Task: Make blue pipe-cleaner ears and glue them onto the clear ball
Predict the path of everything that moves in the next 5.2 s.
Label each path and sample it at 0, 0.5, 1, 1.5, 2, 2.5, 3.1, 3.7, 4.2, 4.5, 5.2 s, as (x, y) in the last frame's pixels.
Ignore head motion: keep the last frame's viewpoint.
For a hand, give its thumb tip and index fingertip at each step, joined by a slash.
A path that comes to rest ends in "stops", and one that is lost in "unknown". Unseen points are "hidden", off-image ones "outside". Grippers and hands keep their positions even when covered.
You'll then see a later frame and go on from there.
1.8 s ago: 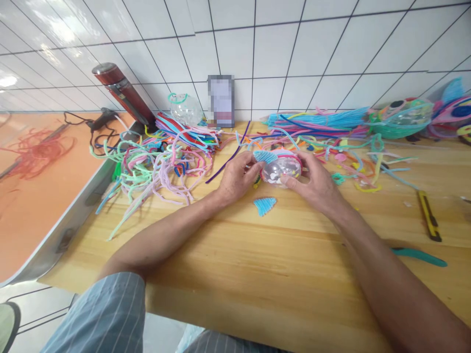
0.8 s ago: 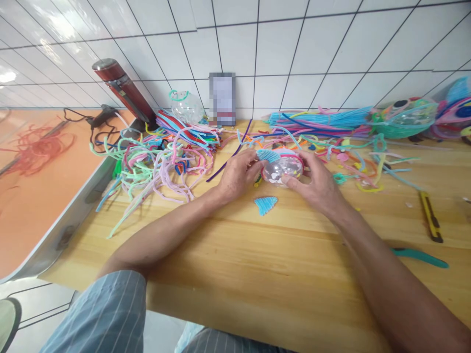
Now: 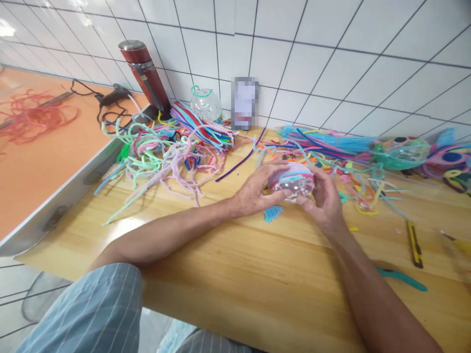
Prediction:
clear plastic ball with pink trim: (292, 183) (312, 195) (306, 223) (304, 223) (304, 223) (299, 221) stops
blue pipe-cleaner ear: (295, 189) (314, 220) (292, 225) (289, 217) (290, 214) (290, 210) stops
left hand: (289, 194)/(293, 169) (297, 215)/(315, 197) (304, 237)/(301, 224) (299, 225)/(298, 220) (300, 222)/(297, 219) (299, 219)/(300, 211) (293, 220)/(283, 214) (292, 216)/(287, 205) (295, 213)/(293, 214) (294, 208)/(296, 212) (294, 219)/(289, 212)
right hand: (295, 196)/(305, 170) (301, 224)/(326, 188) (298, 236)/(319, 208) (297, 235)/(317, 207) (297, 234)/(317, 206) (304, 217)/(301, 212) stops

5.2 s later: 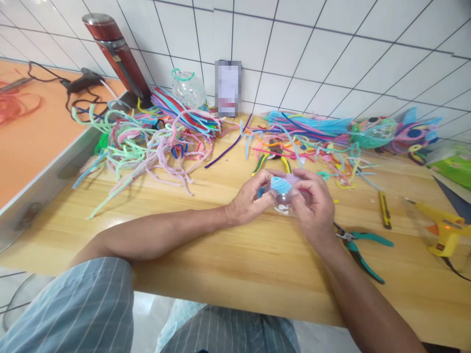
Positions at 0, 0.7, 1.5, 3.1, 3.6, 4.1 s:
clear plastic ball with pink trim: (283, 196) (284, 196) (286, 195) (288, 189) (279, 160) (281, 159)
blue pipe-cleaner ear: (280, 185) (281, 185) (284, 184) (281, 179) (270, 144) (269, 145)
left hand: (281, 192)/(277, 189) (282, 197)/(280, 189) (282, 197)/(272, 194) (294, 208)/(285, 177) (284, 170)/(276, 150) (282, 173)/(273, 150)
right hand: (291, 190)/(289, 189) (291, 190)/(291, 189) (293, 190)/(293, 188) (296, 194)/(301, 175) (284, 158)/(286, 149) (284, 167)/(291, 149)

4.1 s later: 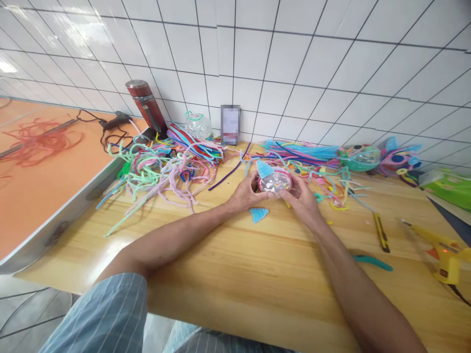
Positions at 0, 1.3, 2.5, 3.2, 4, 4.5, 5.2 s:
blue pipe-cleaner ear: (258, 214) (258, 214) (258, 214) (277, 206) (295, 213) (302, 182) (289, 203)
right hand: (278, 190)/(284, 173) (294, 181)/(307, 165) (266, 216)/(261, 210) (288, 207)/(286, 208) (289, 212)/(287, 206) (295, 185)/(300, 189) (288, 203)/(283, 199)

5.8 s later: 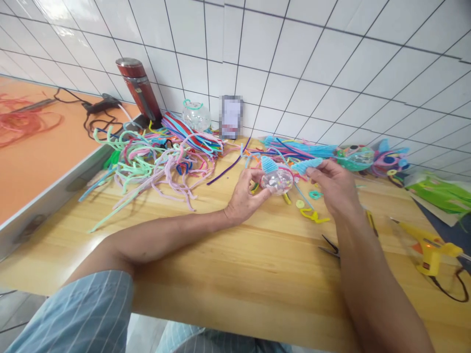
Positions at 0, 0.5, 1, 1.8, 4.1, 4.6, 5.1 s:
blue pipe-cleaner ear: (305, 167) (295, 167) (294, 168) (294, 167) hidden (294, 166) (295, 167)
left hand: (275, 189)/(265, 177) (276, 193)/(266, 168) (275, 191)/(268, 171) stops
right hand: (302, 170)/(310, 174) (297, 170)/(300, 173) stops

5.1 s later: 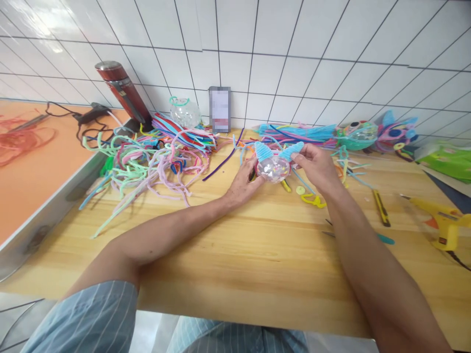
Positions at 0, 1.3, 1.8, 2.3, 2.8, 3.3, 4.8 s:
blue pipe-cleaner ear: (291, 152) (285, 210) (284, 211) (281, 205) stops
yellow hot glue gun: (444, 217) hidden (426, 191) (338, 206) (340, 211) (335, 210) (336, 211)
left hand: (268, 176)/(265, 159) (294, 216)/(278, 210) (290, 217)/(284, 205) (285, 203)/(281, 204) stops

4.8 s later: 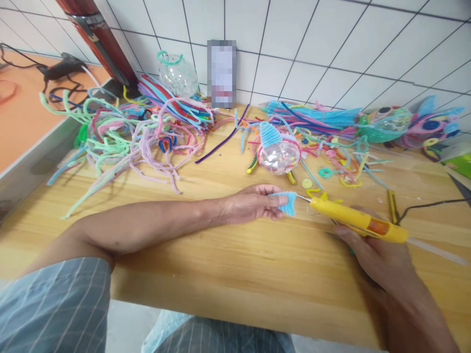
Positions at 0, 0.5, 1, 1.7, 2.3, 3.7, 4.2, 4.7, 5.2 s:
blue pipe-cleaner ear: (286, 203) (285, 199) (284, 195) (283, 194) (283, 193) (319, 197) (343, 207) (347, 159) (325, 133)
yellow hot glue gun: (359, 219) (360, 221) (358, 224) (357, 225) (356, 227) hidden hidden outside outside
left hand: (291, 200)/(283, 201) (289, 197)/(282, 198) (288, 193)/(280, 195) (287, 192)/(279, 194) (290, 191)/(280, 193) (341, 205)/(308, 190) (344, 205)/(336, 187) (336, 165)/(343, 174) (293, 142)/(271, 103)
right hand: (336, 224)/(334, 222) (337, 226)/(334, 224) (336, 226)/(334, 229) stops

